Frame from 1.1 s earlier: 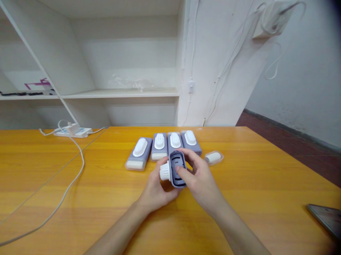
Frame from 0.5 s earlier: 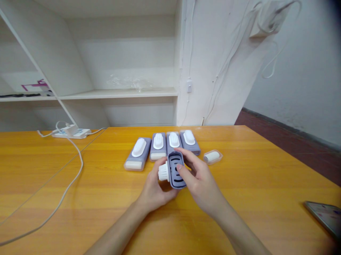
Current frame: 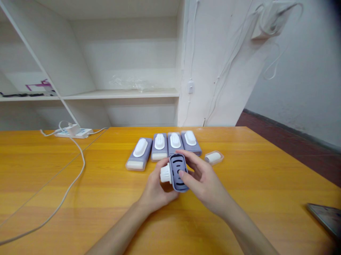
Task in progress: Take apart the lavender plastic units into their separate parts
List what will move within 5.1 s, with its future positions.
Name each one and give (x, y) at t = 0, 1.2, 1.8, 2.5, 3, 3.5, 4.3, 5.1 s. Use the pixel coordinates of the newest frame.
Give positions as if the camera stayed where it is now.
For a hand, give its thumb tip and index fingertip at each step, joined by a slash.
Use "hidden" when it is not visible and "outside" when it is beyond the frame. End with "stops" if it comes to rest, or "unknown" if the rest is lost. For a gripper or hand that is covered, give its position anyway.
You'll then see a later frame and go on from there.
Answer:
lavender plastic housing: (175, 174) (177, 176) (178, 177) (184, 180) (178, 188) (181, 191) (180, 188) (182, 191)
white oval brush head: (166, 174) (168, 175) (168, 175) (173, 175) (165, 179) (171, 178) stops
slotted lavender end cap: (179, 173) (182, 175) (182, 175) (188, 164) (176, 161) (181, 154) hidden hidden
left hand: (180, 189)/(172, 160) (180, 189)/(171, 160) (180, 189)/(171, 160) (178, 184)/(174, 167) (169, 177)/(166, 165) (175, 169)/(173, 159) (173, 167)/(175, 161) (173, 170)/(174, 161)
right hand: (180, 172)/(176, 153) (183, 174)/(177, 154) (182, 171)/(177, 154) (192, 156)/(183, 151) (176, 179)/(177, 158) (183, 165)/(176, 156) (184, 162)/(178, 155) (185, 164)/(181, 154)

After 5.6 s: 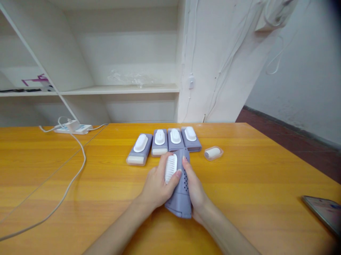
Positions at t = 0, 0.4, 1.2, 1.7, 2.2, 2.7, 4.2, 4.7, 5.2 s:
lavender plastic housing: (180, 185) (177, 186) (183, 190) (183, 190) (183, 180) (189, 171) (193, 174) (190, 171) (184, 160)
white oval brush head: (171, 169) (169, 171) (174, 177) (172, 176) (176, 168) (187, 159) (193, 163) (192, 162) (195, 167)
left hand: (177, 170)/(174, 157) (173, 164)/(174, 158) (183, 198)/(174, 155) (179, 193)/(172, 157) (179, 183)/(170, 155) (184, 180)/(181, 167) (191, 189)/(188, 186) (188, 185)/(186, 174) (181, 177)/(173, 168)
right hand: (184, 160)/(175, 155) (181, 161)/(174, 157) (182, 161)/(166, 169) (178, 161)/(163, 171) (186, 157)/(170, 162) (200, 153)/(181, 156) (196, 155)/(182, 160) (197, 154)/(187, 152) (204, 152)/(197, 145)

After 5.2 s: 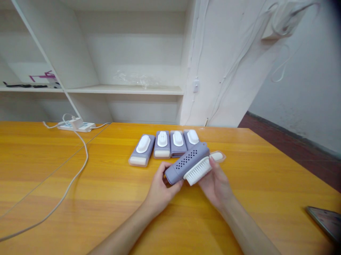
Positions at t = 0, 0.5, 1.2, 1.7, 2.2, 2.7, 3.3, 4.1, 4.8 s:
lavender plastic housing: (187, 163) (188, 166) (181, 166) (176, 164) (174, 163) (177, 167) (175, 168) (175, 170) (176, 171)
white oval brush head: (198, 171) (197, 174) (188, 179) (181, 178) (177, 176) (178, 180) (179, 181) hidden hidden
slotted lavender end cap: hidden hidden (196, 162) (185, 162) (187, 161) (193, 167) (196, 172) (198, 178) (200, 178)
left hand: (184, 180)/(176, 170) (175, 179)/(172, 167) (168, 177)/(169, 160) (168, 174)/(167, 159) (161, 171)/(163, 156) (159, 173)/(165, 158) (159, 173)/(167, 158) (165, 171)/(166, 158) (165, 170)/(166, 157)
right hand: (208, 156)/(201, 149) (209, 158)/(203, 153) (203, 163)/(199, 155) (191, 171)/(193, 156) (188, 172)/(187, 164) (192, 179)/(197, 174) (205, 173)/(191, 165) (204, 176)/(194, 170) (205, 177)/(195, 168)

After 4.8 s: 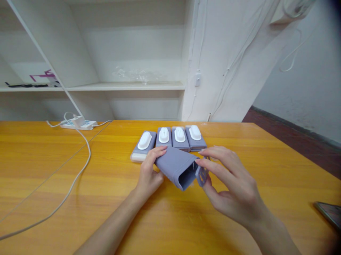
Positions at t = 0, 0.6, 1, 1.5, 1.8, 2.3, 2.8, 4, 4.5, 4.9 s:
lavender plastic housing: (177, 167) (177, 167) (177, 167) (177, 166) (178, 163) (178, 161) (183, 167) (195, 184) (193, 179) (194, 173)
white oval brush head: hidden hidden hidden (183, 180) (184, 176) (183, 174) (185, 171) (199, 174) (195, 166) (194, 160)
slotted lavender end cap: (202, 174) (202, 174) (201, 173) (193, 165) (195, 159) (188, 154) (198, 149) hidden hidden hidden
left hand: (167, 166)/(167, 153) (166, 166)/(167, 153) (165, 166)/(167, 154) (169, 174)/(173, 158) (169, 175)/(173, 161) (172, 178)/(176, 160) (174, 185)/(178, 163) (192, 200)/(194, 180) (187, 185)/(192, 174) (187, 176)/(187, 176)
right hand: (208, 173)/(197, 164) (208, 172)/(197, 162) (207, 172)/(197, 162) (202, 172)/(191, 156) (206, 166)/(197, 157) (198, 167)/(190, 154) (206, 157)/(198, 151) (208, 151)/(204, 151) (205, 152)/(197, 153) (204, 154)/(190, 153)

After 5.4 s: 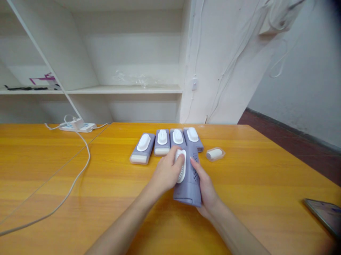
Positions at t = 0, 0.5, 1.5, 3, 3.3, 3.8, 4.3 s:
lavender plastic housing: (188, 177) (189, 181) (193, 174) (200, 169) stops
white oval brush head: (181, 166) (178, 174) (183, 169) (162, 167) stops
left hand: (183, 154)/(183, 152) (186, 155)/(184, 162) (190, 162)/(187, 159) (200, 184)/(194, 173) (204, 193)/(198, 183) (204, 189)/(198, 183) (207, 187)/(202, 182)
right hand: (191, 157)/(185, 151) (188, 159)/(186, 153) (193, 156)/(191, 148) (203, 156)/(191, 153) (201, 158)/(190, 155) (201, 156)/(193, 152) (200, 156)/(195, 152)

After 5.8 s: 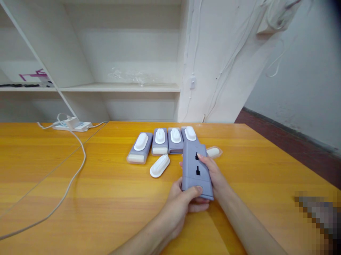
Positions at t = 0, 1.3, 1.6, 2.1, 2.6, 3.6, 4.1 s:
lavender plastic housing: (197, 169) (191, 165) (191, 167) (190, 166) (177, 164) (173, 153) (173, 151)
left hand: (201, 184)/(198, 178) (193, 176)/(190, 175) (194, 178)/(192, 177) (193, 178)/(191, 178) (181, 160)/(177, 155) (186, 167)/(173, 152) (183, 165)/(174, 154)
right hand: (196, 153)/(192, 151) (192, 153)/(187, 153) (191, 153)/(187, 153) (192, 152)/(187, 152) (187, 158)/(180, 154) (172, 175)/(187, 157) (171, 174)/(185, 157)

